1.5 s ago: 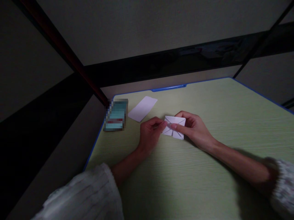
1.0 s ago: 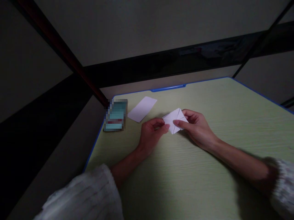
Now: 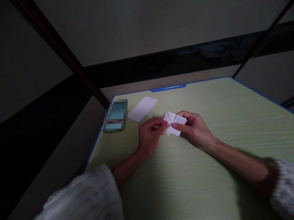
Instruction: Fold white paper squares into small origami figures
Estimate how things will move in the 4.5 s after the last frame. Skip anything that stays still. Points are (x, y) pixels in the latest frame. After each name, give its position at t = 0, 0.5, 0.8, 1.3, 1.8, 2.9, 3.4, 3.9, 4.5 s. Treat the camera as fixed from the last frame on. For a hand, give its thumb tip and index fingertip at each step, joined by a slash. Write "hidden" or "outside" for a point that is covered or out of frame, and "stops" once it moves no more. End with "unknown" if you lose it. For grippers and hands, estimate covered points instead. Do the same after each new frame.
folded white origami paper: (174, 123) (174, 126) (174, 126) (174, 126) (173, 127) (175, 127) (175, 128) (175, 130) (172, 124)
left hand: (169, 124)/(168, 124) (167, 124)/(166, 125) (167, 124)/(166, 125) (166, 122)/(165, 122) (165, 121)/(162, 123) (169, 124)/(167, 130) (169, 125)/(167, 130) (170, 126)/(166, 132) (166, 122)/(162, 131)
right hand: (171, 125)/(173, 122) (168, 129)/(169, 128) (168, 131)/(169, 130) (168, 127)/(168, 129) (168, 129)/(169, 131) (170, 128)/(171, 130) (170, 130)/(171, 131) (169, 132)/(169, 132) (168, 128)/(169, 129)

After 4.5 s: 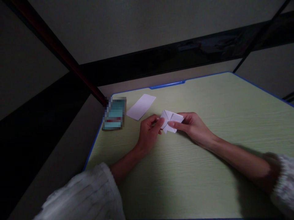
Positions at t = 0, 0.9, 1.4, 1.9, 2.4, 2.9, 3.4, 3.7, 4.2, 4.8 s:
folded white origami paper: (171, 121) (169, 121) (166, 124) (167, 124) (167, 124) (169, 128) (168, 128) (165, 124) stops
left hand: (165, 119)/(162, 128) (168, 121)/(168, 126) (169, 122)/(169, 127) (170, 122)/(170, 126) (172, 125)/(171, 126) (172, 128)/(171, 129) (173, 125)/(172, 129) (171, 121)/(170, 125) stops
right hand: (168, 124)/(169, 126) (175, 116)/(177, 119) (171, 120)/(175, 114) (172, 123)/(175, 121) (173, 122)/(177, 124) (177, 129)/(183, 131) (177, 129)/(181, 130) (172, 125)/(177, 119) (173, 120)/(177, 123) (173, 120)/(179, 123)

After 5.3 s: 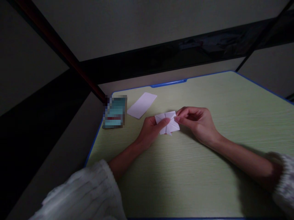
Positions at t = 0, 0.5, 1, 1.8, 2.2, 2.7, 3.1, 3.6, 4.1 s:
right hand: (174, 119)/(180, 122) (174, 118)/(177, 119) (175, 118)/(178, 121) (171, 119)/(174, 120) (169, 122)/(176, 124) (171, 118)/(176, 124) (169, 122)/(179, 126) (171, 120)/(176, 125) (171, 118)/(174, 124)

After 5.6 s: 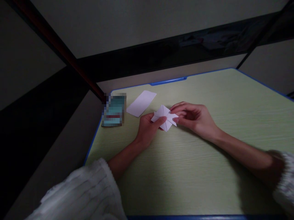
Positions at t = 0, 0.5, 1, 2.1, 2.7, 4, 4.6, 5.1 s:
left hand: (168, 117)/(166, 119) (167, 119)/(165, 118) (169, 121)/(167, 121) (172, 121)/(169, 125) (169, 120)/(166, 126) (170, 120)/(167, 121) stops
right hand: (174, 120)/(172, 116) (173, 125)/(170, 116) (176, 121)/(173, 118) (172, 116)/(176, 115) stops

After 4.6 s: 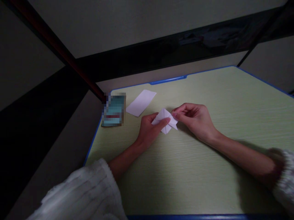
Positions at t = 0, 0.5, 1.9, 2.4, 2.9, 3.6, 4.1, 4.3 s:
folded white origami paper: (165, 121) (165, 121) (170, 122) (168, 120) (169, 122) (171, 122) (170, 121) (168, 119)
right hand: (170, 115)/(174, 116) (172, 114)/(176, 116) (173, 121)/(177, 125) (173, 118)/(181, 126) (175, 118)/(183, 125) (171, 121)/(181, 129) (174, 117)/(184, 126) (173, 114)/(183, 125)

